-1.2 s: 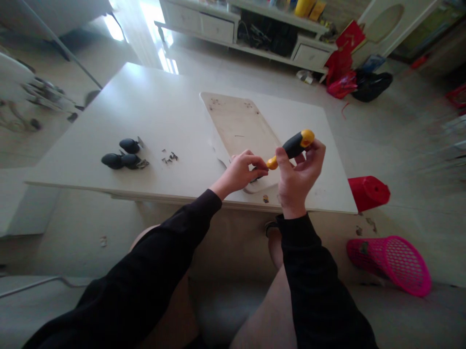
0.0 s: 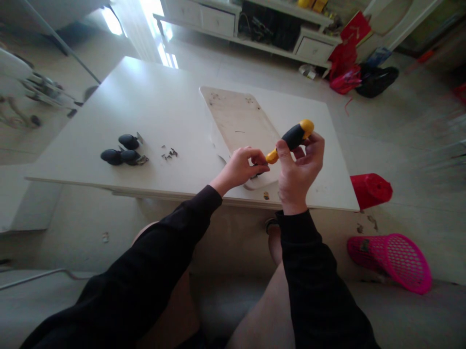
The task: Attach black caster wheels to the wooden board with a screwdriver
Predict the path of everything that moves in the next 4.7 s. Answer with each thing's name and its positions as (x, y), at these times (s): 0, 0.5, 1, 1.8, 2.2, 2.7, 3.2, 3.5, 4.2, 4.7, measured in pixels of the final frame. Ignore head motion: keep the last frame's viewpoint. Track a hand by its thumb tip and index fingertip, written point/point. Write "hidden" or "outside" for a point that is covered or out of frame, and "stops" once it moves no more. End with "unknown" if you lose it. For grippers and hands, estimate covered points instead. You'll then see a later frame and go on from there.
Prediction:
right hand: (277, 143)/(298, 133) (277, 144)/(297, 134) (277, 143)/(296, 131) (277, 144)/(303, 136) (281, 144)/(305, 134) (284, 143)/(306, 133) (287, 142)/(305, 131) (283, 141)/(305, 132) stops

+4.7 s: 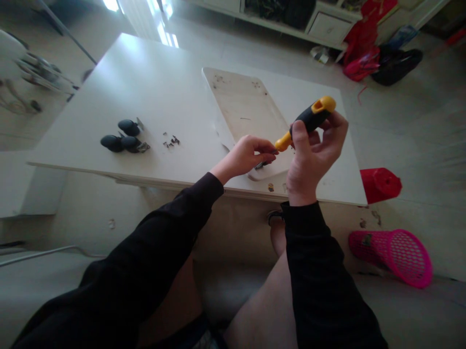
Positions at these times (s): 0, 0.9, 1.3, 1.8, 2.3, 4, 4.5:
yellow and black screwdriver: (303, 125) (307, 129) (331, 132) (333, 133) (330, 134) (337, 138) (329, 132)
left hand: (277, 158)/(276, 157) (275, 160)/(276, 153) (252, 166)/(255, 163) (253, 168)/(255, 169) (253, 168)/(254, 170) unknown
right hand: (295, 125)/(320, 113) (300, 123)/(322, 116) (337, 118)/(353, 122) (337, 121)/(351, 126) (336, 120)/(349, 129) (346, 119)/(357, 134) (334, 120)/(349, 122)

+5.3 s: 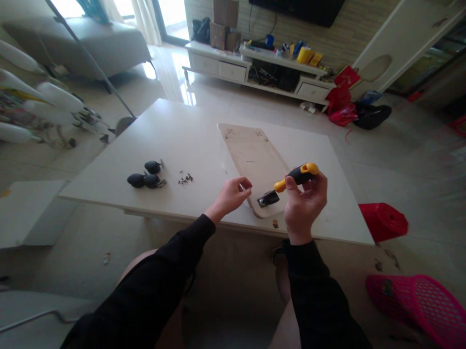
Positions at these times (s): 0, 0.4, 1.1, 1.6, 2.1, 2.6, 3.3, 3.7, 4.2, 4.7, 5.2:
left hand: (248, 191)/(252, 190) (256, 191)/(260, 191) (275, 192)/(276, 193) (274, 195)/(275, 196) (273, 193)/(276, 195) (273, 196)/(276, 196) (275, 196)/(271, 194) (275, 197)/(273, 195) (254, 192)/(259, 189) (253, 198)/(257, 203) (256, 198)/(259, 204)

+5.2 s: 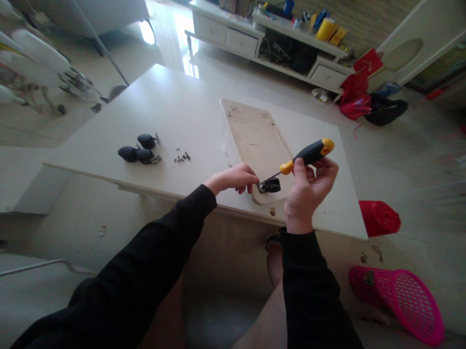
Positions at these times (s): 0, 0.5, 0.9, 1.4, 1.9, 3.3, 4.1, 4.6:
right hand: (298, 160)/(314, 160) (298, 160)/(318, 159) (301, 159)/(319, 159) (303, 162)/(322, 161) (300, 159)/(318, 157) (307, 161)/(324, 160) (310, 161)/(327, 155) unknown

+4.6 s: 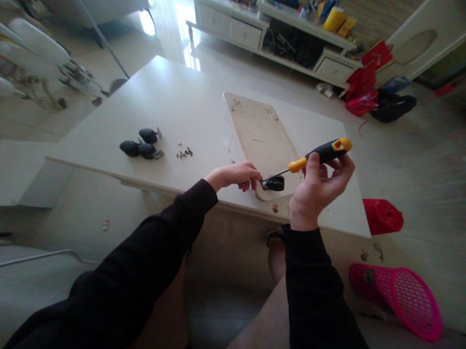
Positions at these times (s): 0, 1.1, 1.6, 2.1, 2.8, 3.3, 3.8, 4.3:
yellow and black screwdriver: hidden (322, 157) (330, 159) (342, 164) (358, 174) (369, 182) (339, 170) (326, 165)
left hand: (260, 181)/(261, 185) (260, 181)/(263, 185) (260, 181)/(264, 181) (247, 173)/(248, 172) (186, 153)/(185, 152) (234, 155)/(235, 152) (263, 186)/(279, 169) (265, 186)/(278, 172)

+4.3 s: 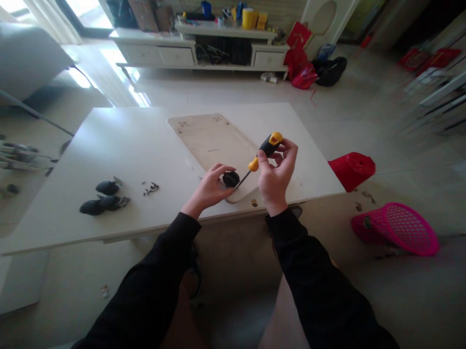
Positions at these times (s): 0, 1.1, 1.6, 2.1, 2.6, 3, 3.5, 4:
left hand: (231, 188)/(237, 172) (231, 185)/(240, 172) (232, 186)/(239, 172) (234, 183)/(238, 172) (236, 182)/(236, 174) (242, 180)/(245, 179) (244, 179)/(244, 181) (244, 176)/(245, 176)
right hand: (260, 153)/(276, 141) (260, 154)/(272, 140) (258, 154)/(270, 137) (258, 158)/(274, 140) (261, 155)/(275, 132) (257, 154)/(265, 130) (259, 153)/(262, 133) (251, 151)/(263, 128)

